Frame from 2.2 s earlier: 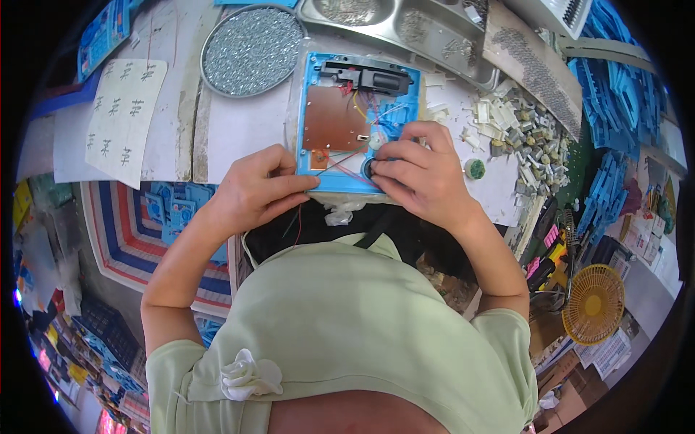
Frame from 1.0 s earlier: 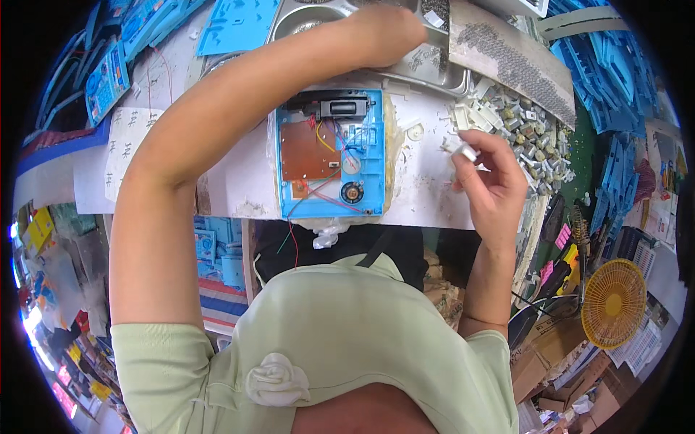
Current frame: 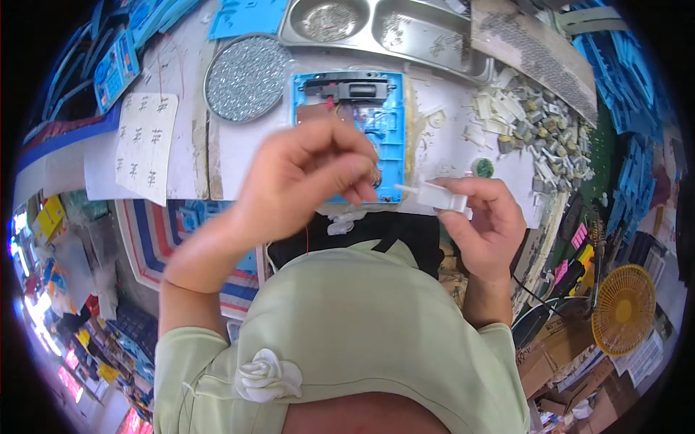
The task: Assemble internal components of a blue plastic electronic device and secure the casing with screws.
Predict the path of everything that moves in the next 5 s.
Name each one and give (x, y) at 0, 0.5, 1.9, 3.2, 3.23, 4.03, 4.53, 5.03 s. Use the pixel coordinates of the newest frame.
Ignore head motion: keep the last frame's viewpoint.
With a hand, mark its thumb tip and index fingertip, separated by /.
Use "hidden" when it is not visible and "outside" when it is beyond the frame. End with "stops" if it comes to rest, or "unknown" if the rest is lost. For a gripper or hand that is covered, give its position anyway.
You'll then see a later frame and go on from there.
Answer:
white plastic latch piece: (437, 196) (402, 202) (383, 151) hidden hidden (386, 152) stops
small silver motor: hidden hidden hidden (475, 158) (474, 160) (506, 192) (514, 178) (490, 166)
left hand: (355, 157)/(368, 160) (369, 187)/(375, 173) (347, 131)/(351, 124) (483, 178)/(455, 156) (482, 181)/(455, 158) (482, 32)/(485, 27) outside (341, 136)/(343, 128)
right hand: (437, 211)/(450, 184) (412, 214)/(418, 195) (401, 164)/(397, 144) (494, 182)/(501, 180) (492, 184)/(498, 182) (500, 210)/(510, 169) (510, 191)/(519, 163) (496, 177)/(490, 151)

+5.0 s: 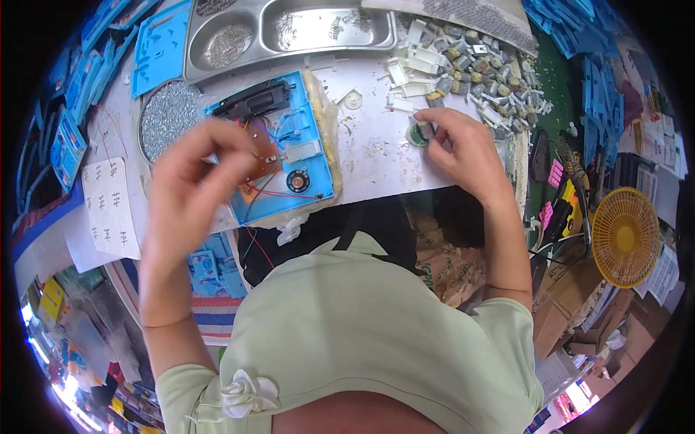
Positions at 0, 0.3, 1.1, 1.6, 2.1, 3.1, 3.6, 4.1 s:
small silver motor: (426, 129) (399, 150) (331, 188) (329, 205) (384, 133) (292, 130) (277, 131) (281, 131)
left hand: (242, 155)/(244, 148) (329, 200)/(327, 186) (322, 202)/(310, 183) (314, 207)/(306, 196) (291, 130)/(280, 115) (279, 186)/(279, 173) (272, 185)/(267, 172) (254, 148)/(251, 135)
right hand: (436, 138)/(422, 114) (404, 167)/(395, 124) (342, 200)/(334, 171) (337, 210)/(334, 201) (384, 149)/(388, 127) (309, 125)/(304, 111) (286, 121)/(273, 115) (293, 126)/(289, 119)

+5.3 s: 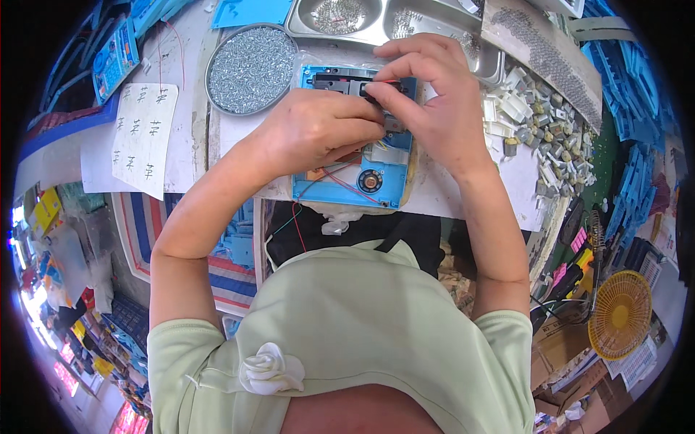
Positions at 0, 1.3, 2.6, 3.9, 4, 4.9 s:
black soldering iron: (596, 277) (596, 277) (577, 314) (455, 187) stops
left hand: (359, 142)/(379, 131) (358, 141)/(374, 130) (378, 131)/(381, 121) stops
right hand: (380, 90)/(389, 77) (405, 132)/(406, 116) (586, 303)/(585, 300) (431, 200)/(454, 186) (432, 202)/(455, 187) (427, 199)/(447, 186)

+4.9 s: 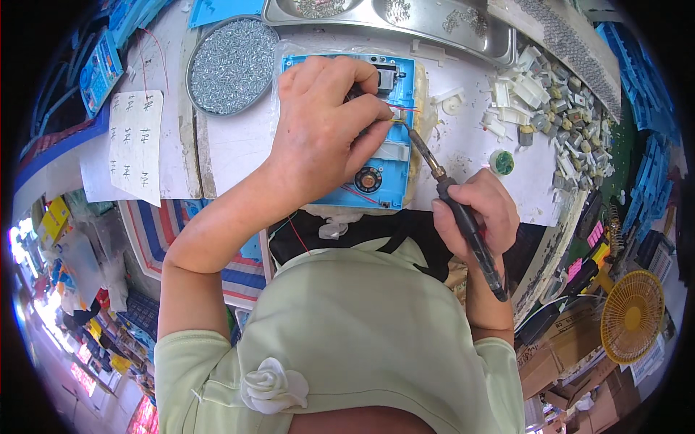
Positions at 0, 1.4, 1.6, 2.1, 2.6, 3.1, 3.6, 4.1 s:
black soldering iron: (460, 215) (483, 200) (483, 201) (476, 197) (467, 196) (463, 201) (468, 202) (478, 202)
left hand: (373, 127)/(378, 115) (363, 123)/(379, 112) (370, 120)/(387, 110) (376, 113)/(387, 107) (373, 114)/(383, 108) (370, 116)/(383, 112) (368, 117)/(382, 110) (375, 117)/(391, 105)
right hand: (433, 198)/(454, 186) (448, 184)/(474, 170) (447, 183)/(471, 169) (439, 183)/(461, 166) (431, 181)/(454, 169) (433, 188)/(454, 182) (437, 189)/(461, 178) (445, 188)/(470, 179)

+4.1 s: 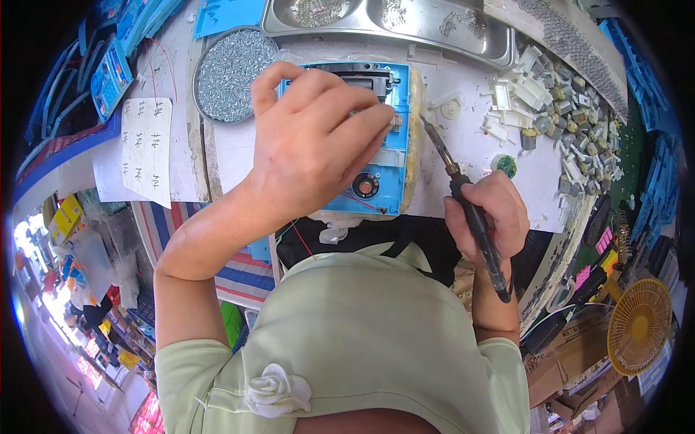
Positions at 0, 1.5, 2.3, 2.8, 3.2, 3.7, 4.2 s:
black soldering iron: (470, 208) (407, 84) (462, 183) (436, 183) stops
left hand: (372, 124)/(385, 111) (351, 105)/(353, 98) (344, 111)/(335, 105) stops
right hand: (444, 193)/(467, 184) (366, 91)/(362, 27) (440, 183)/(465, 158) (414, 178)/(431, 153) (409, 175)/(424, 151) (408, 175)/(425, 149) (412, 178)/(429, 153)

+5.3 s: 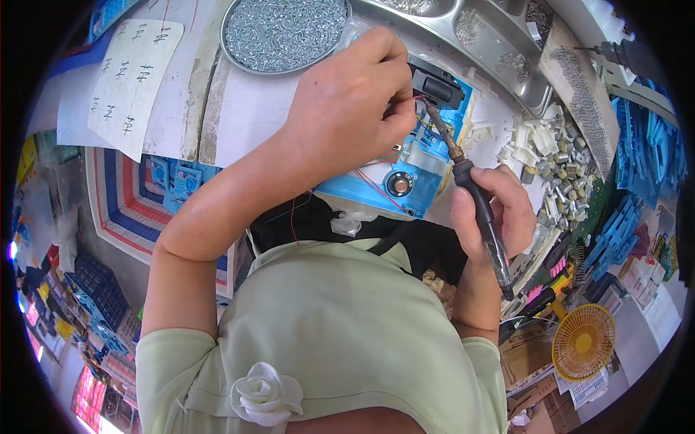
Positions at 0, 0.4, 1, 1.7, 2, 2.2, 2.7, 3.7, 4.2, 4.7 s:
black soldering iron: (474, 196) (475, 196) (475, 199) (476, 200) (475, 202) (471, 196) (472, 206) (490, 173) (442, 116) (461, 135)
thin red wire: (418, 98) (419, 97) (419, 98) (418, 97) (416, 96) (412, 94) (408, 94) (407, 100) (408, 104) (421, 119)
left hand: (398, 101)/(395, 95) (398, 100)/(395, 93) (400, 100)/(395, 94) (400, 101)/(396, 94) (400, 99)/(397, 93) (397, 98)/(394, 93) (397, 98)/(389, 94) (387, 113)/(387, 103) (392, 115)/(393, 102) (397, 123)/(404, 110)
right hand: (449, 185)/(478, 169) (451, 184)/(480, 167) (452, 190)/(481, 174) (453, 193)/(482, 177) (450, 191)/(480, 173) (448, 188)/(476, 168) (451, 191)/(480, 174) (451, 164)/(489, 140) (424, 116)/(441, 71) (434, 126)/(467, 95)

